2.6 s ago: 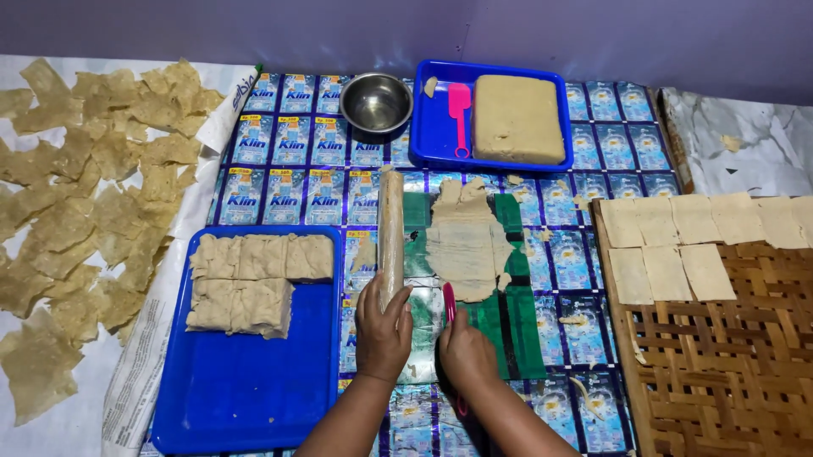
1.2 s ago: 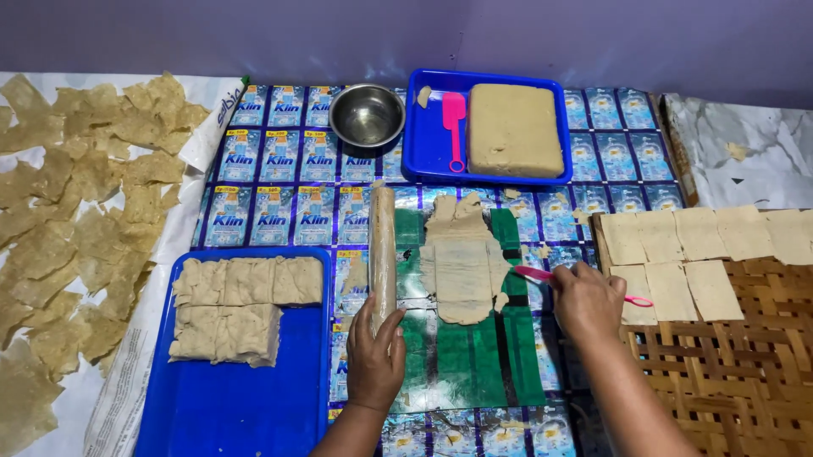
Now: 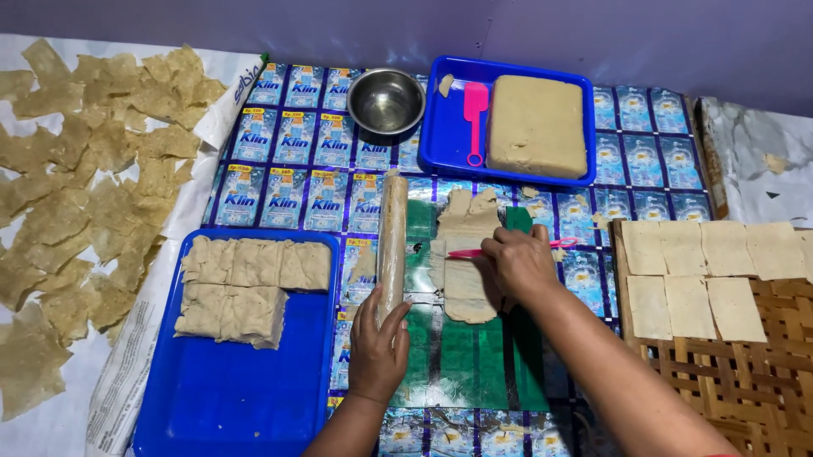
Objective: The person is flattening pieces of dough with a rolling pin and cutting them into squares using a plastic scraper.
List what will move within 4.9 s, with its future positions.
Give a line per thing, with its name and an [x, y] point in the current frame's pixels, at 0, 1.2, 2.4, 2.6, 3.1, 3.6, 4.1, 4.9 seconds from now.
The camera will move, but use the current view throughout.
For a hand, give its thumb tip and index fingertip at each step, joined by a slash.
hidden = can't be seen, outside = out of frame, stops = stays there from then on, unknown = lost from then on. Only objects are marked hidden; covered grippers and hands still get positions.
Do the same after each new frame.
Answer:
pink plastic scraper: [506, 249] [546, 294] [560, 291] [553, 257] [513, 308] [525, 350] [461, 352] [514, 325]
rounded dough scrap: hidden hidden [471, 313] [471, 313] [471, 313] [471, 313] [447, 312] [417, 318]
right hand: [486, 255]/[492, 256] [530, 298]/[530, 297] [528, 273]/[549, 280] [542, 249]/[541, 247] [510, 306]/[515, 305] [526, 340]/[526, 351] [458, 353]/[465, 355] [514, 321]/[515, 333]

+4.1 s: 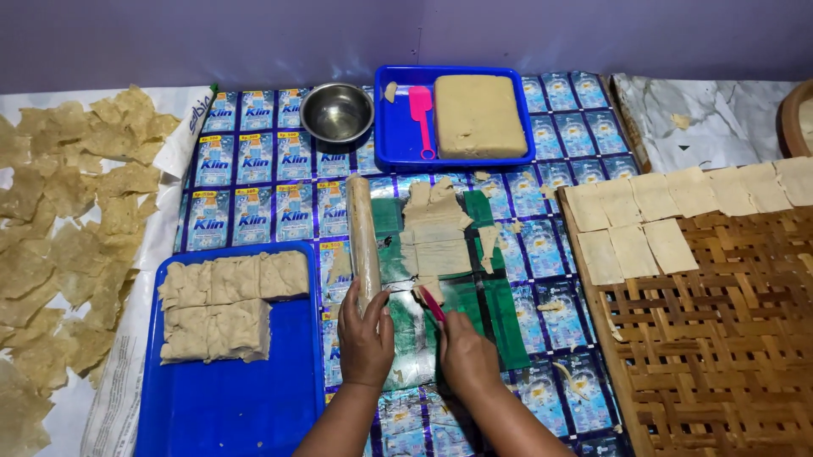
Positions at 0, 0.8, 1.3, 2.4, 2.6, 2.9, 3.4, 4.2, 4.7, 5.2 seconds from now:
pink plastic scraper: [446, 325] [489, 293] [486, 283] [480, 272] [523, 318] [502, 296] [507, 296] [507, 296] [507, 296] [503, 303]
thin cut dough square: [443, 258] [443, 258] [449, 262] [488, 303] [522, 305] [625, 292] [694, 234] [694, 241] [700, 250] [700, 250]
rounded dough scrap: [427, 292] [403, 306] stops
left hand: [386, 312]/[388, 292] [377, 314]/[380, 289] [437, 276]/[443, 258] [469, 248]/[487, 278] [508, 249]/[523, 274] [548, 322]/[540, 308] [554, 364]/[546, 338] [558, 363]/[551, 338] [559, 347]/[557, 322] [397, 307]/[387, 280]
right hand: [443, 328]/[450, 329] [489, 290]/[491, 302] [479, 280]/[483, 287] [541, 280]/[504, 287] [588, 291]/[547, 297] [694, 281]/[642, 277] [775, 228]/[732, 235] [766, 233]/[735, 237] [579, 304]/[570, 302] [509, 312]/[509, 307]

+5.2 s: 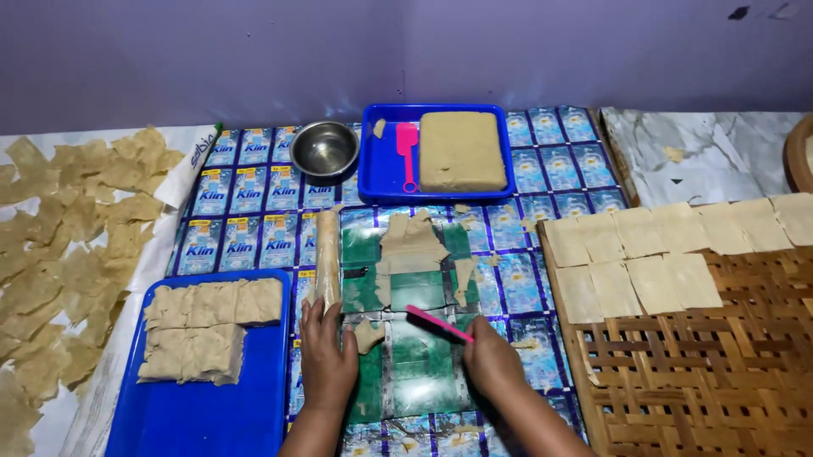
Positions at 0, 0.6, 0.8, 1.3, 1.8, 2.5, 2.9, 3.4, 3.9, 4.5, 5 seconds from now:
wooden rolling pin: [328, 282] [328, 282] [309, 278] [310, 282] [396, 233] [404, 237] [406, 251] [407, 261] [403, 268] [404, 278] [409, 253]
pink plastic scraper: [460, 334] [501, 246] [499, 257] [499, 244] [504, 251] [509, 260] stops
rounded dough scrap: [368, 335] [363, 339] [364, 346] stops
left hand: [347, 333]/[339, 306] [368, 345]/[357, 310] [340, 353]/[340, 331] [311, 343]/[279, 305] [369, 247]/[361, 220] [360, 208]/[355, 219] [362, 224]/[359, 233] [362, 234]/[357, 237] [358, 244]/[358, 219] [363, 245]/[354, 223] [380, 289]/[367, 268]
right hand: [471, 343]/[472, 337] [504, 254]/[505, 248] [506, 265]/[509, 252] [460, 256]/[473, 231] [436, 203]/[449, 205] [444, 205]/[451, 215] [446, 219]/[453, 229] [439, 228]/[453, 228] [429, 233]/[431, 205] [429, 247]/[431, 224] [356, 366]/[374, 341]

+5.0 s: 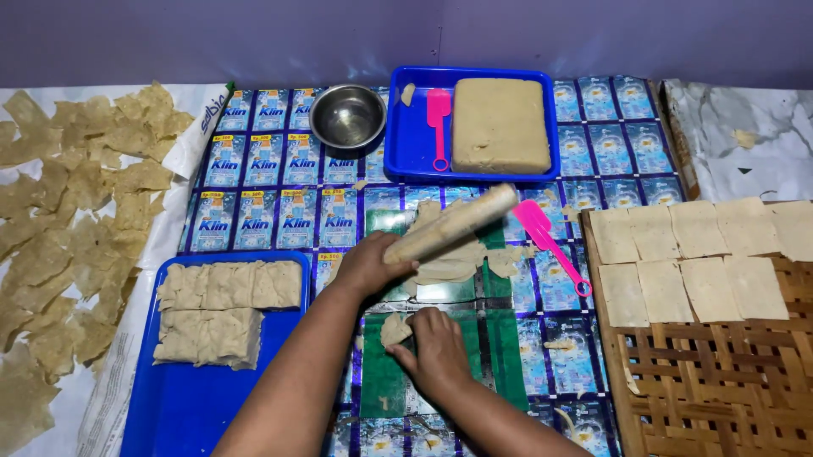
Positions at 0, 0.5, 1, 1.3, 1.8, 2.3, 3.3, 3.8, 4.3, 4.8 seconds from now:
wooden rolling pin: [445, 230] [410, 200] [427, 234] [431, 268] [420, 259] [452, 282] [438, 277] [433, 289] [430, 249] [425, 248]
rounded dough scrap: [395, 330] [415, 298] [443, 280] stops
left hand: [416, 269]/[402, 244] [396, 254]/[379, 235] [389, 273]/[378, 244] [396, 297]/[390, 263] [386, 226]/[375, 206] [433, 289]/[433, 247] [420, 255]/[423, 226] [413, 298]/[401, 265] [397, 223]/[388, 202] [388, 224]/[381, 199]
right hand: [391, 347]/[410, 323] [411, 299]/[410, 287] [494, 238]/[497, 241] [483, 246]/[489, 222] [453, 222]/[459, 197] [465, 308]/[493, 270] [457, 311]/[454, 275] [471, 299]/[457, 271] [452, 217]/[454, 189] [449, 219]/[463, 187]

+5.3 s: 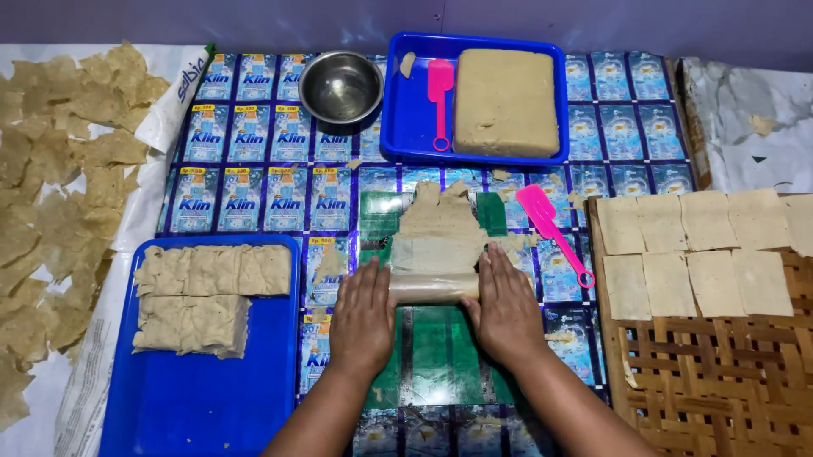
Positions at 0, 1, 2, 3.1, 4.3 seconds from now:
wooden rolling pin: [433, 288] [435, 270] [436, 274] [373, 245] [348, 246]
pink plastic scraper: [554, 232] [554, 232] [554, 232] [552, 229] [476, 332]
left hand: [396, 299]/[387, 268] [400, 257]/[393, 231] [406, 270]/[397, 238] [361, 307]/[332, 283] [356, 301]/[335, 280]
right hand: [461, 297]/[482, 254] [464, 260]/[485, 223] [468, 258]/[490, 229] [539, 222]/[561, 214] [475, 299]/[486, 292]

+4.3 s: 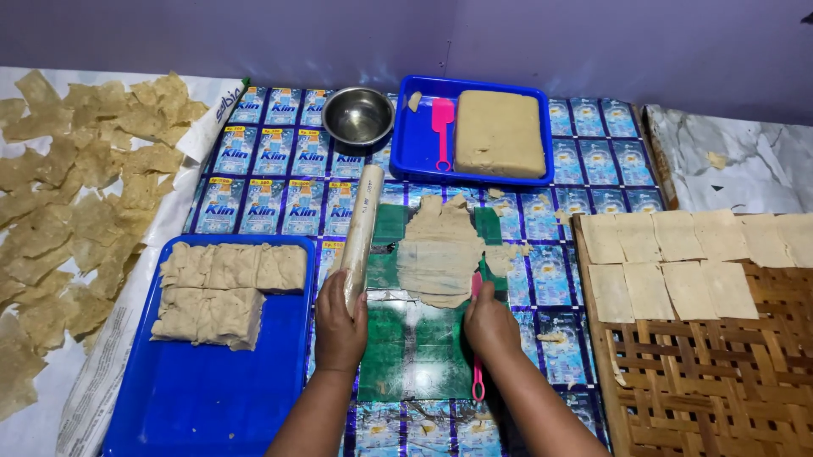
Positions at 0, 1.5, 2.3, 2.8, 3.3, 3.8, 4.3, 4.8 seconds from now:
pink plastic scraper: [478, 328] [522, 254] [550, 298] [484, 232] [507, 312] [544, 272] [536, 249] [520, 246]
right hand: [475, 298]/[485, 294] [514, 258]/[502, 244] [548, 299]/[527, 286] [478, 224]/[478, 235] [505, 305]/[505, 316] [526, 272]/[532, 273] [523, 251]/[525, 257] [509, 248]/[509, 251]

